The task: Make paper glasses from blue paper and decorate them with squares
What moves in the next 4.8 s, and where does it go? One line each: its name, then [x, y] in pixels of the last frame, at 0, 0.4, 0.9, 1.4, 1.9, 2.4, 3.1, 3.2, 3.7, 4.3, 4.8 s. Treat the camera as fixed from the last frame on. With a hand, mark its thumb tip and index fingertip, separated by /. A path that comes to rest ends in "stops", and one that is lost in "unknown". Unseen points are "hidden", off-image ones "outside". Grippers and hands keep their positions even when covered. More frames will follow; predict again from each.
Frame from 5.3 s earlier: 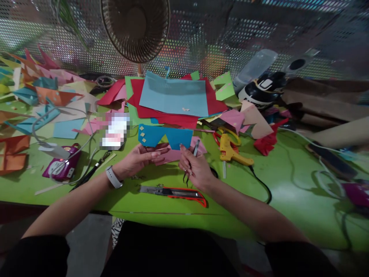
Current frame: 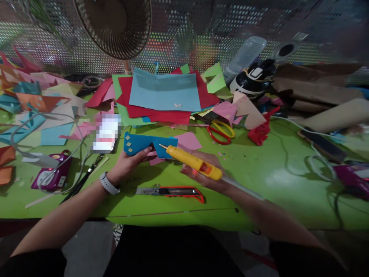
blue paper glasses cutout: [150, 142] [150, 141] [150, 141] [146, 135] [139, 129] [140, 132] [144, 134] stops
yellow hot glue gun: [194, 162] [188, 161] [186, 161] [205, 154] [219, 147] stops
metal tweezers: hidden hidden hidden [186, 162] [186, 162] [183, 166] [185, 158] [185, 156] [183, 163] [186, 163] [183, 152]
left hand: [151, 149]/[152, 144] [150, 148]/[152, 143] [150, 149]/[151, 144] [147, 141]/[144, 137] [140, 135]/[138, 133] [140, 138]/[138, 135] [144, 140]/[144, 138] stops

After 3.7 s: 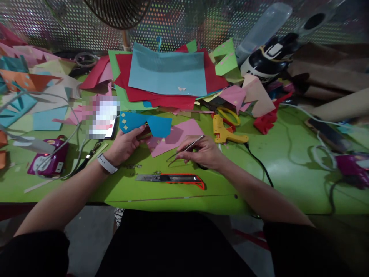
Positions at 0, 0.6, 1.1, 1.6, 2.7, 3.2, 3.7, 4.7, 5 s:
blue paper glasses cutout: [145, 120] [146, 121] [146, 121] [146, 121] [146, 121] [147, 123] [149, 125] stops
metal tweezers: [186, 148] [189, 149] [186, 138] [183, 136] [185, 138] [193, 113] [193, 116] [194, 121] [196, 119]
small yellow paper square: hidden hidden hidden hidden [160, 149] [157, 125] stops
left hand: [146, 126]/[144, 123] [146, 127]/[145, 123] [146, 127]/[146, 123] [147, 127]/[146, 123] [147, 127]/[146, 123] [149, 131]/[149, 127] [151, 132]/[151, 128] stops
right hand: [176, 161]/[178, 157] [174, 159]/[173, 155] [172, 142]/[172, 139] [170, 140]/[170, 138] [172, 143]/[172, 142] [174, 117]/[176, 117] [172, 121]/[172, 122] [171, 125]/[172, 122] [172, 124]/[174, 122]

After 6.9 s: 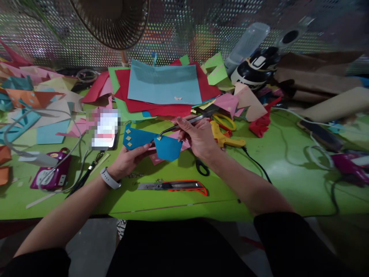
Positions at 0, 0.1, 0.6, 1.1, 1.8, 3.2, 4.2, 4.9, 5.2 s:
blue paper glasses cutout: [152, 138] [152, 138] [151, 137] [151, 136] [151, 136] [144, 127] stops
metal tweezers: [186, 124] [186, 124] [184, 124] [184, 124] [184, 124] [181, 152] stops
small yellow paper square: [159, 138] [159, 138] [158, 137] [158, 136] [157, 136] [150, 124] [149, 126] [148, 127] [150, 128]
left hand: [150, 145]/[149, 142] [150, 144]/[149, 141] [150, 144]/[148, 141] [150, 144]/[148, 141] [149, 144]/[146, 142] [143, 133]/[141, 131] [143, 134]/[140, 132] [143, 135]/[141, 132] [145, 136]/[144, 134]
right hand: [178, 119]/[177, 125] [178, 119]/[178, 125] [177, 121]/[177, 126] [178, 120]/[177, 125] [179, 120]/[178, 125] [210, 147]/[197, 144] [189, 162]/[195, 163] [197, 154]/[186, 149] [187, 155]/[180, 158]

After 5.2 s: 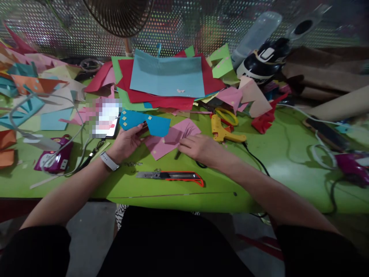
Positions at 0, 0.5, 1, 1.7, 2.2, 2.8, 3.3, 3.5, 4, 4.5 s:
yellow hot glue gun: [221, 131] [221, 131] [221, 131] [221, 131] [221, 131] [221, 131] [221, 131] [221, 131] [220, 125] [229, 123]
metal tweezers: [183, 144] [193, 139] [194, 147] [185, 150] [183, 152] [183, 154] [188, 156] [191, 156] [184, 144] [184, 144]
right hand: [185, 146]/[179, 150] [189, 144]/[191, 143] [180, 148]/[174, 149] [170, 152]/[168, 147] [169, 154]/[165, 152] [170, 154]/[166, 154] [176, 154]/[170, 153] [179, 152]/[173, 150] [227, 136]/[218, 122] [225, 133]/[228, 124]

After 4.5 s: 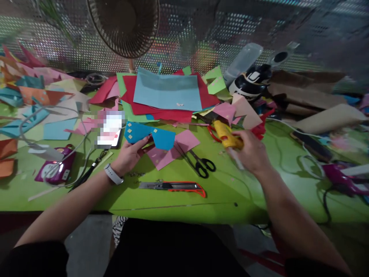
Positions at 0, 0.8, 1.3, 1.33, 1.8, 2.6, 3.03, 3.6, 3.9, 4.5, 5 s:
yellow hot glue gun: [227, 135] [187, 143] [187, 143] [187, 143] [187, 143] [187, 144] [187, 144] [210, 155] [231, 140] [223, 143] [223, 143]
right hand: [224, 145]/[226, 136] [180, 155]/[180, 156] [178, 155]/[179, 158] [178, 155]/[178, 158] [178, 155]/[175, 157] [177, 156]/[174, 155] [177, 157]/[175, 154] [193, 164]/[194, 157] [223, 146]/[225, 139] [190, 168]/[195, 167] [188, 161]/[193, 164]

